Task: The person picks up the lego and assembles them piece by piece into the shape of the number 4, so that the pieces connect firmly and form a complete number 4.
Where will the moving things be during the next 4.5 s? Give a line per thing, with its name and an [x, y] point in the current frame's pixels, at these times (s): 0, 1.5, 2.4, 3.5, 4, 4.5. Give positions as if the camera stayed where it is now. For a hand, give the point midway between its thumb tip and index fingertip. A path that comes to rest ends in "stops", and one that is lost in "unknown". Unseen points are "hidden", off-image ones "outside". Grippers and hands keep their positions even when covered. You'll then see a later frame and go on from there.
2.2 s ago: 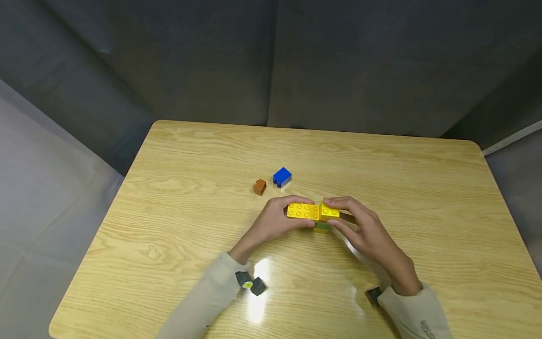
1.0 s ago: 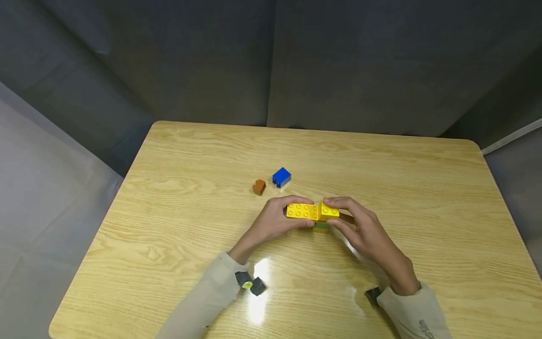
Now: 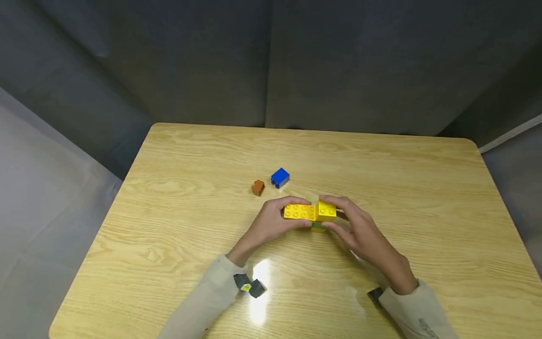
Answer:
light green lego brick: hidden [316, 201] [331, 190] [331, 208] stops
right hand: [330, 209] [319, 202] [342, 184] [335, 209] [331, 209] [328, 211]

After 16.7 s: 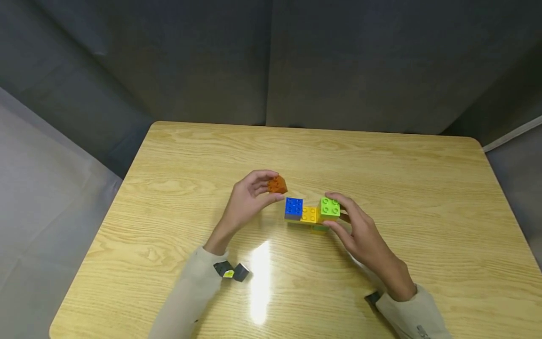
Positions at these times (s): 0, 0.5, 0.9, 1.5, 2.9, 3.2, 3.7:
lego assembly with long yellow brick: [310, 217] [310, 217] [310, 217] [311, 217] [315, 219] [318, 217] [320, 210]
yellow square lego brick: hidden hidden hidden hidden [331, 214] [336, 209] [336, 195]
light green lego brick: [329, 207] [330, 207] [330, 207] [330, 208] [336, 199] [338, 189] [337, 177]
blue lego brick: [294, 208] [294, 208] [294, 208] [294, 208] [296, 210] [295, 205] [299, 194]
brown lego brick: [277, 186] [293, 200] [294, 203] [295, 201] [300, 194] [299, 185] [300, 175]
left hand: [288, 186] [305, 199] [309, 201] [309, 195] [312, 208] [310, 203] [311, 192]
right hand: [333, 209] [333, 209] [332, 209] [333, 209] [342, 209] [349, 210] [345, 199]

